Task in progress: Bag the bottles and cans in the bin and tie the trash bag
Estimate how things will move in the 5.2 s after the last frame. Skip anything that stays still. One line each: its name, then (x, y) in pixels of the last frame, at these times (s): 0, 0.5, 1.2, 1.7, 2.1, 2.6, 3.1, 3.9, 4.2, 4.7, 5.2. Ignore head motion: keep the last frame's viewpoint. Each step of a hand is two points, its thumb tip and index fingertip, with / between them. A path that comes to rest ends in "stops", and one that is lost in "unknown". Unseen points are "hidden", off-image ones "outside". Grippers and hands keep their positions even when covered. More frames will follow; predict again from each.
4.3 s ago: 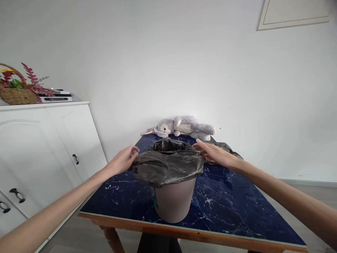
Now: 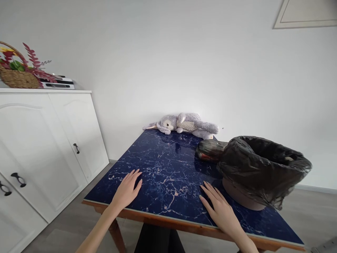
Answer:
loose black trash bag: (210, 150) (210, 150) (210, 150) (210, 150) (210, 150) (210, 150) (210, 150) (205, 146) (205, 148) (171, 158) (159, 169)
right hand: (202, 198)/(201, 186) (205, 197)/(202, 187) (205, 197)/(202, 188) (199, 189)/(198, 179) (199, 164)/(201, 158) (199, 164)/(202, 158) (201, 161)/(204, 156) (204, 146)/(209, 139) (203, 147)/(206, 142) (180, 149)/(180, 143) (183, 181)/(181, 171)

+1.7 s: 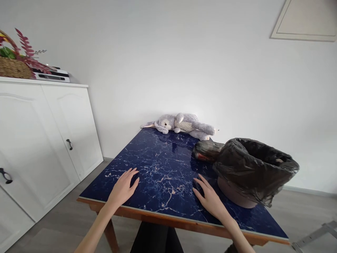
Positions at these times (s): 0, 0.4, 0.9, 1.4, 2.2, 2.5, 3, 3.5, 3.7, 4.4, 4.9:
loose black trash bag: (207, 150) (207, 150) (207, 150) (207, 150) (203, 147) (202, 148) (171, 156) (160, 166) (162, 168) (165, 168) (168, 166)
left hand: (140, 179)/(140, 172) (138, 178)/(139, 173) (139, 179)/(139, 173) (139, 179)/(139, 173) (138, 179)/(139, 174) (138, 180)/(139, 174) (138, 180)/(139, 174) (138, 180)/(139, 174) (138, 179)/(139, 173) (164, 184)/(168, 172) (158, 181)/(164, 169)
right hand: (195, 187)/(194, 178) (195, 164)/(198, 158) (195, 164)/(198, 158) (197, 161)/(200, 156) (201, 147)/(206, 140) (200, 147)/(203, 143) (178, 149)/(178, 143) (180, 180)/(178, 170) (180, 186)/(179, 173) (175, 189)/(175, 190) (175, 187)/(172, 181)

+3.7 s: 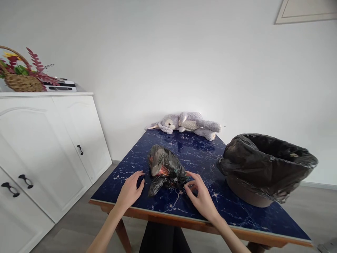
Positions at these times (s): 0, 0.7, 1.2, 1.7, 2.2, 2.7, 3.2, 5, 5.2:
loose black trash bag: (166, 168) (169, 168) (171, 166) (171, 168) (175, 170) (175, 179) (177, 173) (178, 178) (176, 177)
orange can with dark lettering: hidden hidden hidden hidden hidden hidden hidden (170, 192) (175, 219)
left hand: (145, 180)/(146, 174) (170, 183)/(173, 171) (165, 181)/(170, 169) (142, 170)/(139, 162) (167, 189)/(168, 189) (172, 207)/(171, 206) (170, 191)/(167, 195) (169, 194)/(167, 197) (177, 248)/(179, 196)
right hand: (187, 185)/(185, 172) (183, 188)/(182, 189) (182, 187)/(179, 181) (192, 181)/(194, 184) (202, 177)/(201, 184) (206, 182)/(203, 184) (215, 183)/(212, 182) (207, 185)/(201, 181) (210, 187)/(207, 184)

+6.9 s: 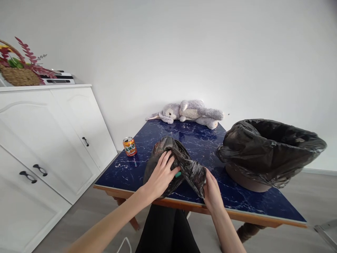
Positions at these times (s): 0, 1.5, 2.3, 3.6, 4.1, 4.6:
clear bottle with teal cap: (177, 174) (122, 149) (124, 145) stops
orange can with green logo: hidden hidden hidden (164, 201) (111, 169) (118, 163)
left hand: (169, 173)/(179, 168) (122, 133)/(120, 132) (166, 171)/(175, 165) (155, 208)/(166, 178) (113, 161)/(104, 156) (121, 153)/(110, 149)

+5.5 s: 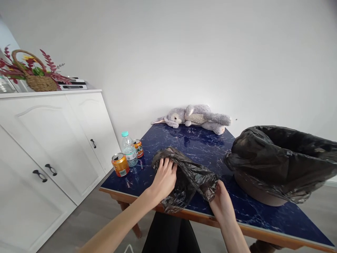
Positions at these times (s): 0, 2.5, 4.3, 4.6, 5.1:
loose black trash bag: (183, 177) hidden (173, 178) (174, 181) (175, 184)
left hand: (173, 174)/(175, 166) (149, 136)/(142, 129) (152, 134)/(140, 123) (151, 135)/(141, 125) (150, 133)/(148, 127)

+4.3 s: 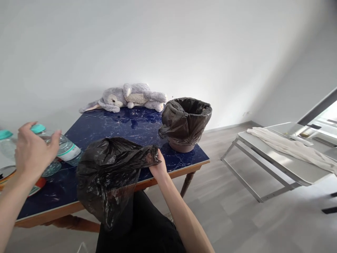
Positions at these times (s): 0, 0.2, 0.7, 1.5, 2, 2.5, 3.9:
loose black trash bag: (110, 176) (113, 177) (115, 180) (114, 181) (129, 180) (135, 182) (124, 173)
clear bottle with teal cap: (61, 147) (62, 150) (62, 153) (57, 156) (54, 156) stops
left hand: (62, 135)/(33, 123) (61, 137)/(34, 126) (57, 134)/(54, 127) (50, 135)/(51, 129) (108, 181)/(111, 171) (122, 173)/(124, 159) (107, 175)/(107, 162)
right hand: (157, 149)/(153, 150) (155, 148)/(151, 149) (156, 153)/(151, 153) (154, 155)/(151, 157) (166, 157)/(165, 156) (138, 203)/(123, 189) (130, 168)/(133, 157)

